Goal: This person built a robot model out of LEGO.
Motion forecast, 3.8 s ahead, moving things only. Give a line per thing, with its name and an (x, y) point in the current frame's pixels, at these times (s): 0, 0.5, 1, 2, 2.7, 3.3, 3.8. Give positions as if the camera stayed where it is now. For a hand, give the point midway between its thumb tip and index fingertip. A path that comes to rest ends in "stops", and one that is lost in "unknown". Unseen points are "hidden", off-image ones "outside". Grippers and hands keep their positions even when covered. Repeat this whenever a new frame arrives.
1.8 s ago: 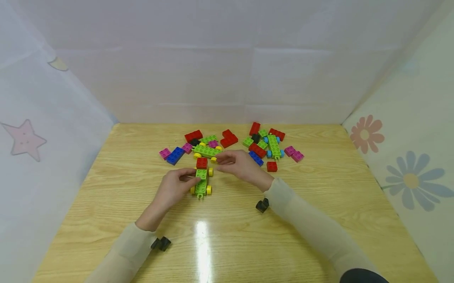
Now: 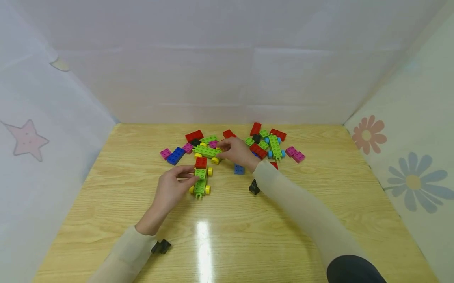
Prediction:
green wheeled LEGO base with yellow wheels: (207, 152) (211, 153) (218, 157) (227, 168) (234, 178) (241, 179) (240, 178)
left hand: (191, 173) (195, 175) (210, 182) (226, 184) (228, 188) (234, 187) (232, 187)
right hand: (210, 151) (214, 154) (219, 160) (229, 174) (232, 183) (239, 184) (238, 183)

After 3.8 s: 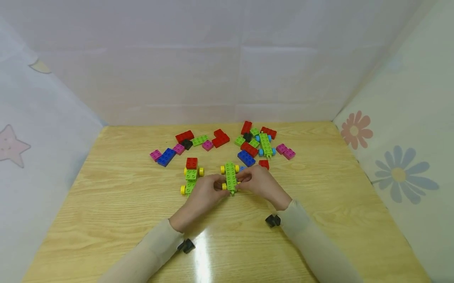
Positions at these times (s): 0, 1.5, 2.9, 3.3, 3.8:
right hand: (229, 183) (238, 158) (231, 145) (212, 141) (202, 143)

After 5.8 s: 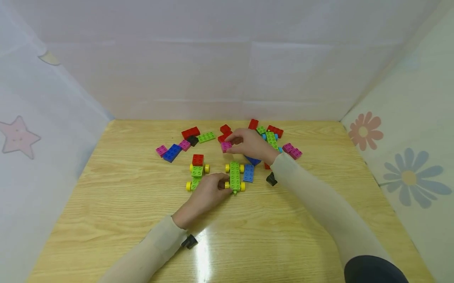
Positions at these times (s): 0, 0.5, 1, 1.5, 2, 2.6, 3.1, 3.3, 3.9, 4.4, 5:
pink 2x2 LEGO brick: (226, 146) (234, 158) (235, 166) stops
right hand: (220, 146) (226, 159) (227, 166) (228, 169) (228, 170) (228, 171) (228, 170) (228, 170) (233, 167) (249, 163) (261, 160)

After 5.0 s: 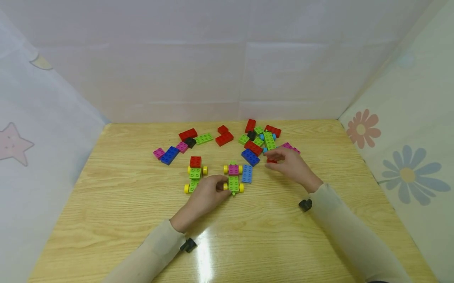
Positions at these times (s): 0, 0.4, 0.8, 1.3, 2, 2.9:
right hand: (259, 160) (253, 162) (252, 160) (250, 149) (243, 139) (209, 133)

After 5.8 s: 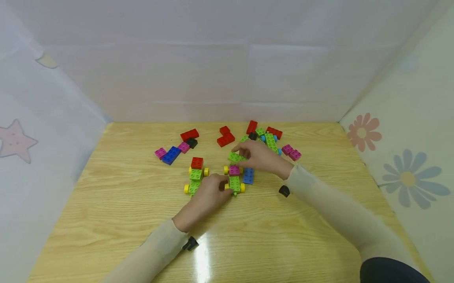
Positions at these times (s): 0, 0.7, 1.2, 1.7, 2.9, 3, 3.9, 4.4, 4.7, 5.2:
lime green 2x4 LEGO brick: (236, 157) (237, 162) (235, 164) (235, 168) stops
left hand: (226, 189) (228, 172) (227, 172) (227, 172) (224, 189) stops
right hand: (228, 159) (228, 163) (228, 163) (230, 168) (228, 169) (228, 168) (227, 168) (228, 169) (227, 169) (230, 161)

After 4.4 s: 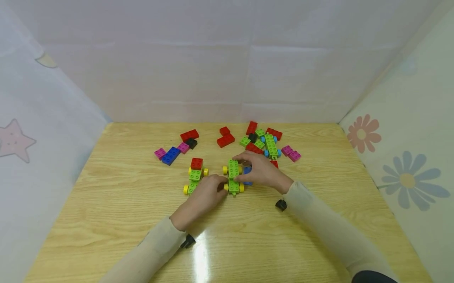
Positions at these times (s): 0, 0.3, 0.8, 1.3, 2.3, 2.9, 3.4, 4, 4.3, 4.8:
right hand: (227, 169) (227, 170) (230, 162) (235, 139) (260, 149) (266, 162) stops

